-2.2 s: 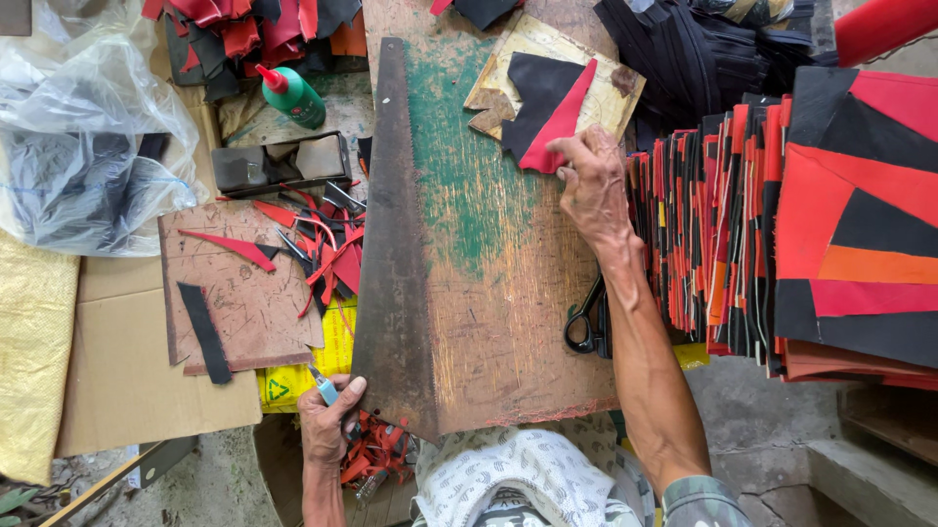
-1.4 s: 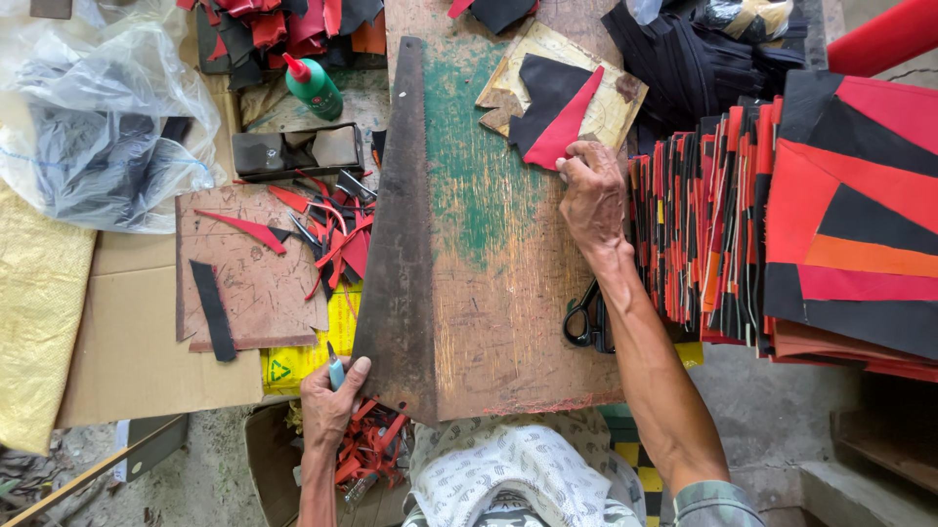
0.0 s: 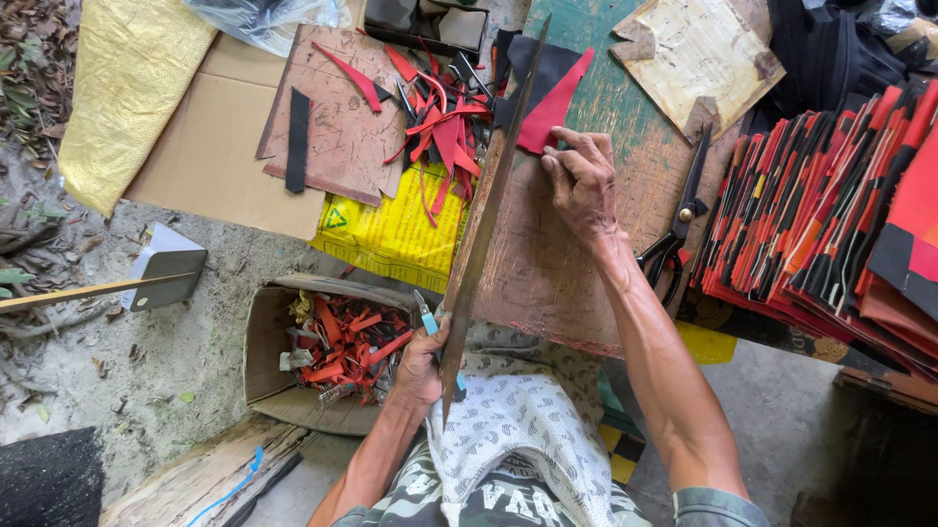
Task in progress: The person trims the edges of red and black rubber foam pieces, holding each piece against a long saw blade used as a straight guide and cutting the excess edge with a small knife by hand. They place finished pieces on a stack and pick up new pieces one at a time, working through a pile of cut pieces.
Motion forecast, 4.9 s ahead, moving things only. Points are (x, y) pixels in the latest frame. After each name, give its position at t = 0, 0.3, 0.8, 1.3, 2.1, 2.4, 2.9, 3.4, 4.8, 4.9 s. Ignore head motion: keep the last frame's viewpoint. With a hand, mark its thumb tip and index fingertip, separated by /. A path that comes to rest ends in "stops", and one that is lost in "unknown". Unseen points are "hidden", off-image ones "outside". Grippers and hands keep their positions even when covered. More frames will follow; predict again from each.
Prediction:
long rusty saw blade: (488, 220) (495, 219) (515, 231) (508, 232) (492, 230) (499, 228) (521, 242) stops
small knife with light blue handle: (428, 319) (432, 317) (439, 327) (435, 332) (431, 330) (432, 330) (443, 338) (445, 344) (454, 347) (456, 348)
left hand: (444, 322)/(454, 326) (449, 318)/(456, 320) (460, 325)/(468, 330) (458, 331)/(465, 334) (449, 332)/(458, 335) (453, 333)/(461, 336) (466, 331)/(474, 337) (467, 333)/(470, 354) (478, 340)/(472, 358) (478, 340)/(472, 358)
right hand: (549, 159)/(550, 151) (557, 141)/(557, 130) (558, 148)/(554, 63) (563, 150)/(547, 65) (560, 155)/(538, 66) (560, 154)/(540, 66) (572, 154)/(553, 81) (571, 159)/(555, 87) (591, 155)/(560, 91) (584, 160)/(558, 93)

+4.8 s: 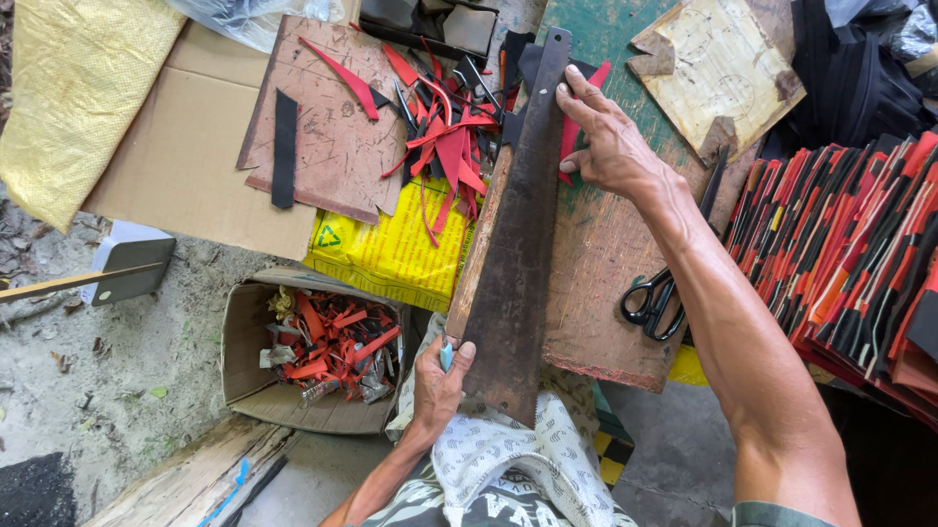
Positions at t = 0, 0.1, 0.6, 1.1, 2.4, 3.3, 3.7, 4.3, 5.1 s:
long rusty saw blade: (519, 243) (519, 243) (521, 244) (519, 247) (522, 250) (504, 260) stops
small knife with light blue handle: (446, 353) (447, 353) (444, 352) (440, 352) (432, 360) (522, 104) (523, 97) (522, 102) (492, 200)
left hand: (470, 346)/(463, 363) (470, 346)/(463, 363) (468, 343)/(464, 357) (465, 347)/(464, 354) (447, 350)/(450, 362) (526, 107)/(530, 101) (526, 91)/(529, 119) (522, 99)/(514, 123) (491, 200)/(486, 211)
right hand: (590, 155)/(561, 86) (583, 160)/(558, 88) (561, 171)/(574, 87) (565, 173)/(574, 88) (538, 187)/(567, 98) (523, 205)/(547, 96) (517, 206)/(543, 100) stops

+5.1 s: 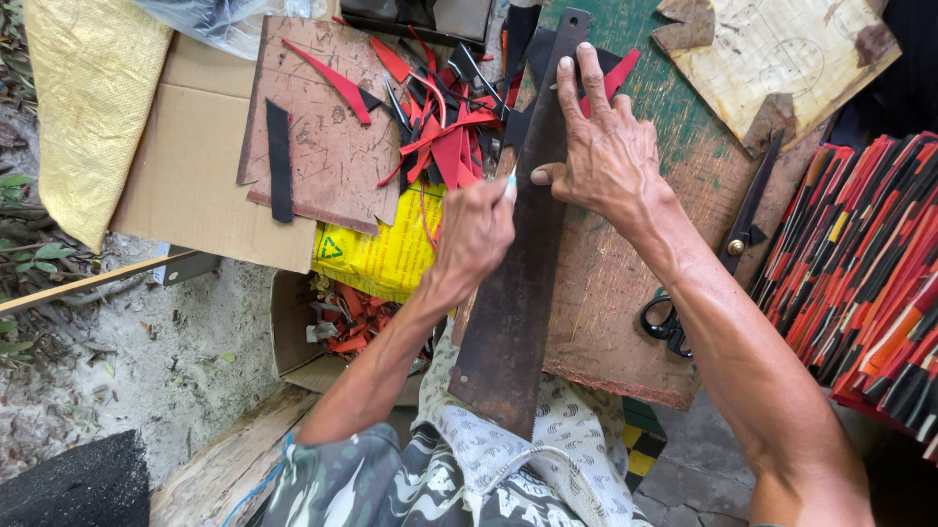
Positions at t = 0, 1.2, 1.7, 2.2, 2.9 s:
small knife with light blue handle: (511, 184) (545, 67) (529, 121) (505, 200) (543, 67)
left hand: (509, 185)/(506, 197) (550, 57)/(543, 95) (527, 115)/(526, 141) (506, 199)/(508, 218) (546, 61)/(551, 91)

